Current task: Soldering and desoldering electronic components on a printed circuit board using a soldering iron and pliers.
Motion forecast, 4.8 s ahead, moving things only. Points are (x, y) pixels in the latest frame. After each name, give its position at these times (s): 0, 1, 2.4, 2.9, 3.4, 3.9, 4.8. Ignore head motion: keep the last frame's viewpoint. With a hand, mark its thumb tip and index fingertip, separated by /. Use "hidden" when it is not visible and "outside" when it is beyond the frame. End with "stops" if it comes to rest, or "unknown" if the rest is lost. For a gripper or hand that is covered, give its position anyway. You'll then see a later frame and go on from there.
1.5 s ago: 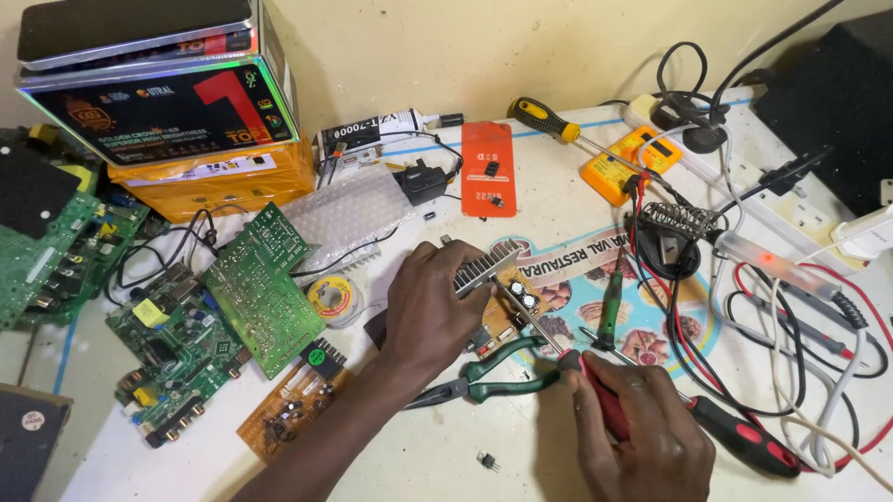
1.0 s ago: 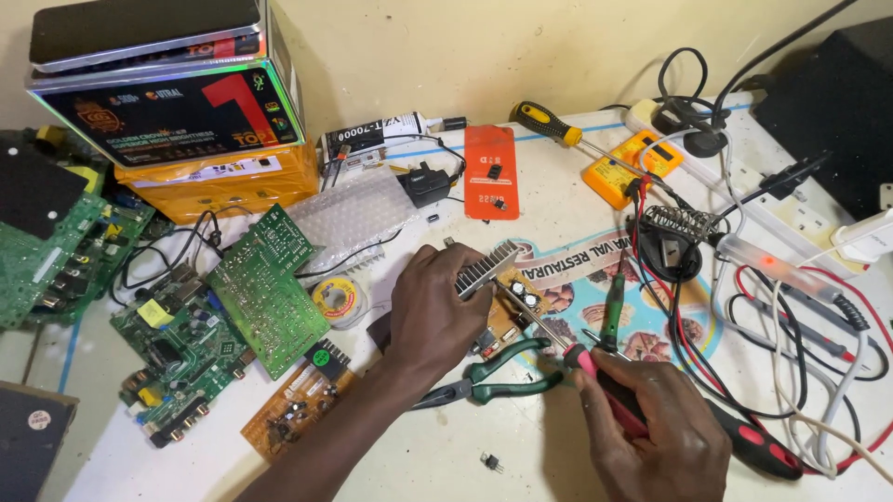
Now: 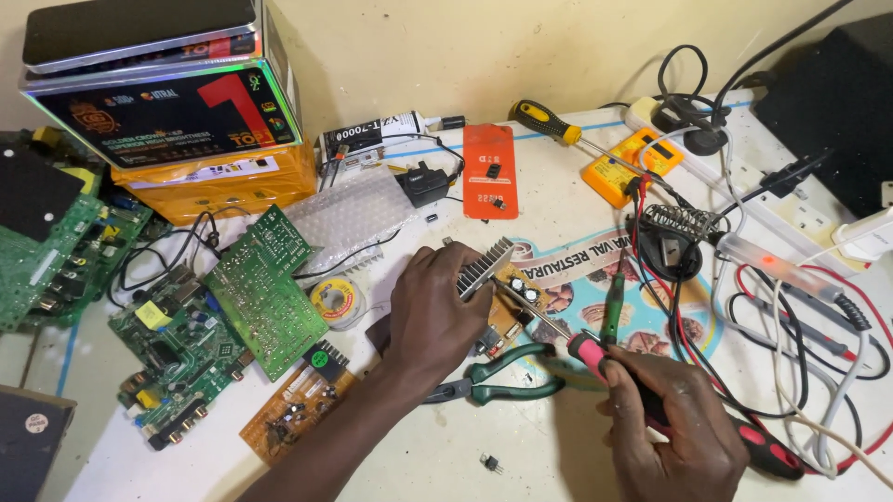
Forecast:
pink-handled screwdriver: (594, 357) (609, 349) (619, 322) (620, 310) (622, 317) (647, 318) (662, 327)
small brown circuit board with finned heatsink: (498, 290) (497, 288) (502, 285) (501, 287) (500, 284) (500, 285) (490, 246)
left hand: (487, 286)/(475, 267) (486, 280)/(472, 268) (490, 281)/(476, 266) (488, 280)/(477, 269) (489, 279)/(476, 266) (489, 279)/(474, 264) (525, 263)/(542, 254)
right hand: (618, 363)/(616, 352) (620, 387)/(614, 347) (642, 351)/(636, 330) (649, 334)/(639, 310) (634, 343)/(629, 323) (672, 343)/(664, 321) (679, 350)/(654, 326)

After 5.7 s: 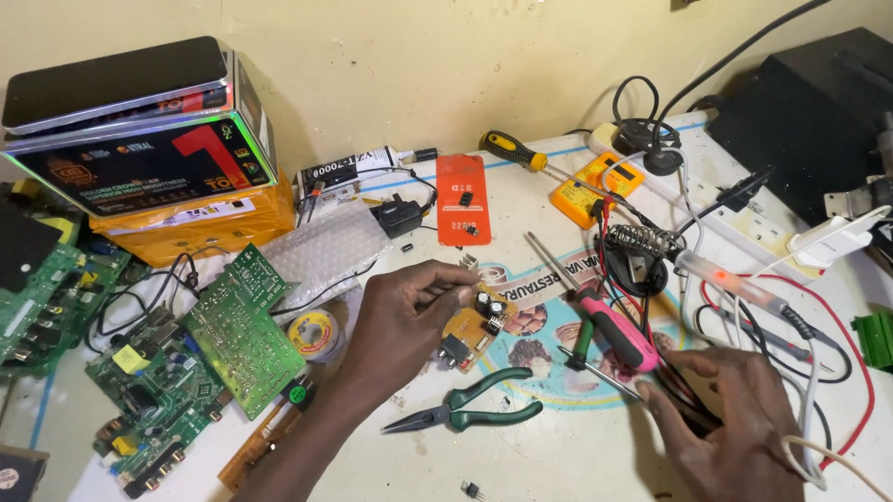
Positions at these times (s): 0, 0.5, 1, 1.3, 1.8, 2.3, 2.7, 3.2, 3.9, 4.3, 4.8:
black and red screwdriver: (667, 413) (678, 425) (630, 433) (625, 431) (620, 433) (618, 427) (619, 423) (625, 422) (598, 395) (571, 384) (556, 380)
small brown circuit board with finned heatsink: (472, 315) (472, 315) (472, 315) (472, 315) (472, 315) (472, 315) (472, 315) (472, 315) (467, 298) stops
left hand: (472, 292)/(484, 277) (477, 286)/(481, 281) (511, 308)/(520, 308) (510, 306)/(519, 307) (514, 310)/(524, 310) (505, 297)/(532, 301) (516, 307)/(529, 307) (487, 280)/(501, 277) (454, 301)/(451, 252) (447, 292)/(451, 261) (447, 291)/(451, 264)
right hand: (648, 385)/(676, 349) (670, 437)/(668, 405) (615, 433)/(613, 405) (608, 428)/(603, 404) (603, 451)/(613, 412) (597, 437)/(614, 406) (597, 433)/(616, 401) (605, 432)/(624, 400) (583, 407)/(596, 374) (560, 396)/(570, 364) (543, 387)/(556, 362)

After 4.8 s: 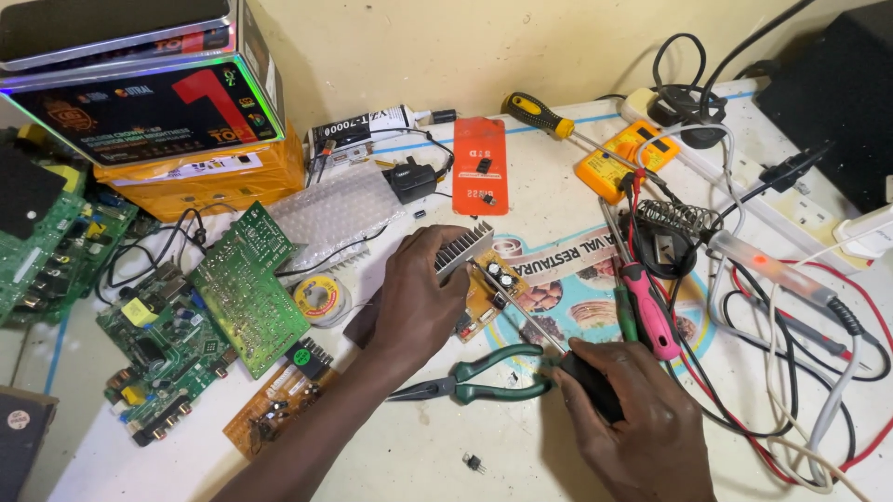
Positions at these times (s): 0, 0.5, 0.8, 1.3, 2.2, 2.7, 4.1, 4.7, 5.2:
black and red screwdriver: (575, 365) (570, 366) (569, 361) (566, 364) (579, 353) (580, 349) (586, 347) (583, 346) (579, 346)
left hand: (463, 265)/(468, 237) (464, 266)/(467, 238) (465, 265)/(468, 240) (464, 267)/(468, 245) (456, 275)/(476, 251) (455, 267)/(475, 253) (457, 265)/(480, 249) (457, 264)/(477, 245) (463, 259)/(477, 257)
right hand: (559, 372)/(575, 346) (561, 369)/(567, 344) (562, 362)/(568, 342) (558, 356)/(563, 339) (569, 358)/(582, 339) (572, 355)/(577, 334) (583, 343)/(578, 319) (572, 349)/(576, 327) (562, 365)/(576, 328)

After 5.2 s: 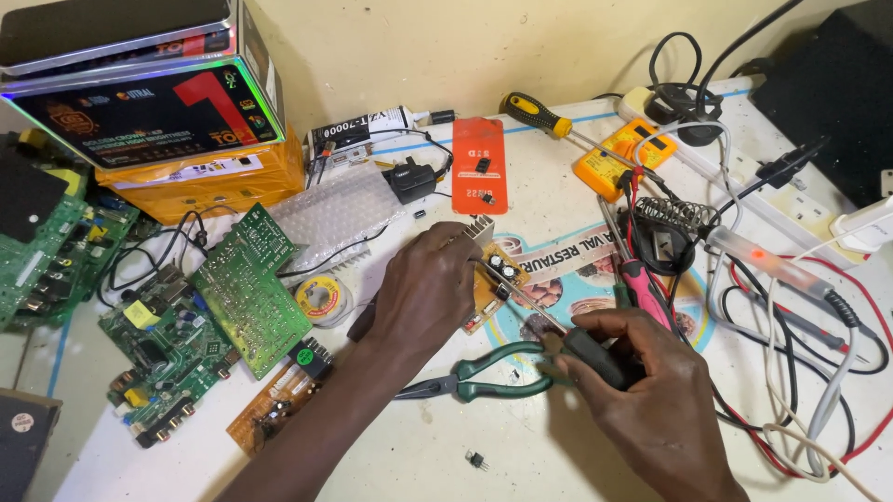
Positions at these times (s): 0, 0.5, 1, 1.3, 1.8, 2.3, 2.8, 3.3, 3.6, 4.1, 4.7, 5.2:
black and red screwdriver: (579, 343) (587, 342) (591, 333) (589, 333) (592, 334) (591, 334) (586, 331) (587, 334) (614, 334) hidden hidden hidden
left hand: (463, 259)/(477, 256) (461, 259)/(477, 251) (460, 262)/(477, 252) (462, 263)/(479, 249) (462, 261)/(479, 249) (461, 257)/(488, 230) (463, 263)/(488, 225) (455, 261)/(485, 246) (461, 263)/(482, 248) (467, 262)/(484, 252) (451, 263)/(468, 252) (457, 241)/(434, 222)
right hand: (563, 363)/(577, 326) (580, 337)/(578, 315) (585, 335)/(581, 312) (572, 349)/(582, 316) (577, 335)/(575, 318) (572, 345)/(582, 321) (574, 341)/(582, 319) (576, 337)/(578, 318) (608, 342)/(618, 318) (499, 277)/(501, 253) (478, 276)/(484, 235) (494, 271)/(502, 231)

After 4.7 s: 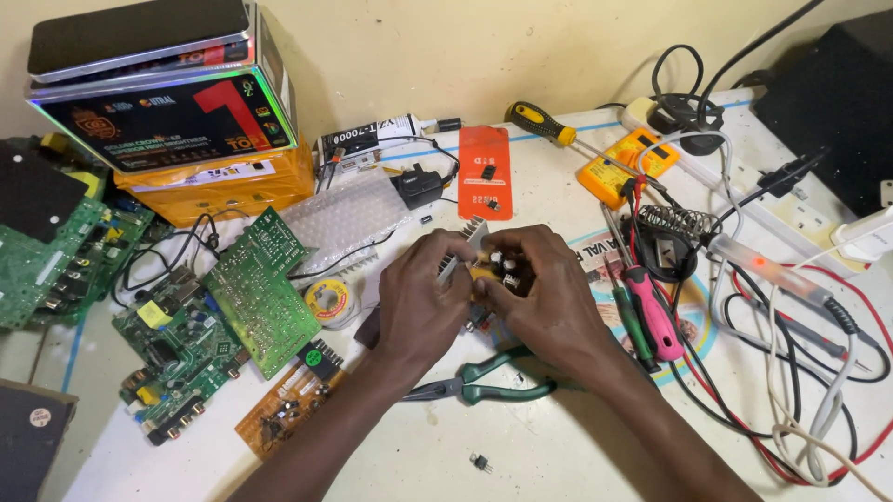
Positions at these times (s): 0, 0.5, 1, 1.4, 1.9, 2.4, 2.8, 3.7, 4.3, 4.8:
small brown circuit board with finned heatsink: (479, 268) (477, 265) (476, 267) (481, 263) (490, 277) (494, 278) (484, 268) (501, 271) stops
left hand: (455, 268)/(472, 258) (461, 247)/(439, 228) (463, 248)/(438, 225) (481, 269)/(467, 242) (472, 264)/(455, 232) (481, 265)/(477, 236) (479, 268)/(474, 235) (472, 254)/(461, 234) (479, 256)/(464, 235) (476, 258)/(466, 227)
right hand: (481, 281)/(488, 241) (497, 277)/(505, 238) (494, 279)/(501, 242) (495, 280)/(501, 274) (541, 243)/(533, 230) (532, 244)/(529, 234) (496, 267)/(499, 269) (540, 238)/(546, 230) (520, 249)/(518, 239) (526, 248)/(531, 250)

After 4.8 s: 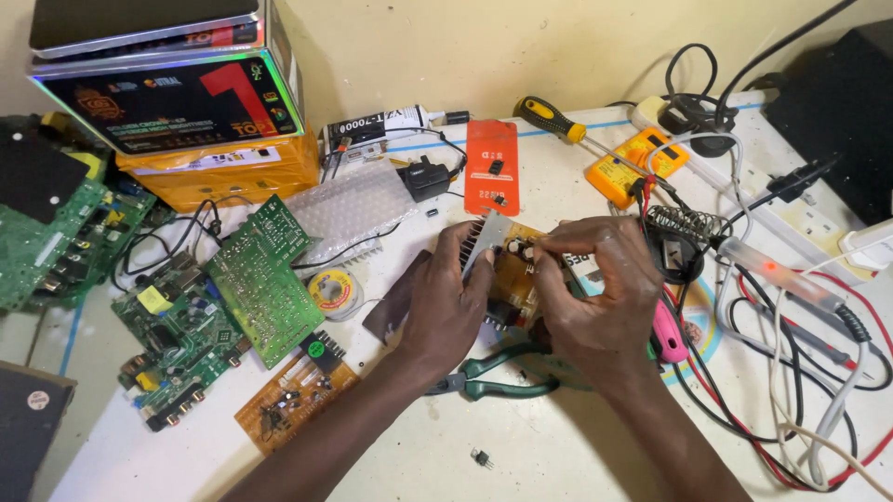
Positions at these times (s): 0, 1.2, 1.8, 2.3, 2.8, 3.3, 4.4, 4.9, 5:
left hand: (485, 253)/(475, 221) (490, 261)/(483, 225) (491, 259)/(487, 226) (490, 263)/(487, 229) (491, 263)/(486, 233) (491, 270)/(485, 235) stops
right hand: (537, 244)/(542, 246) (513, 257)/(510, 258) (513, 259)/(514, 258) (511, 254)/(510, 256) (507, 255)/(512, 257) (505, 259)/(510, 261) stops

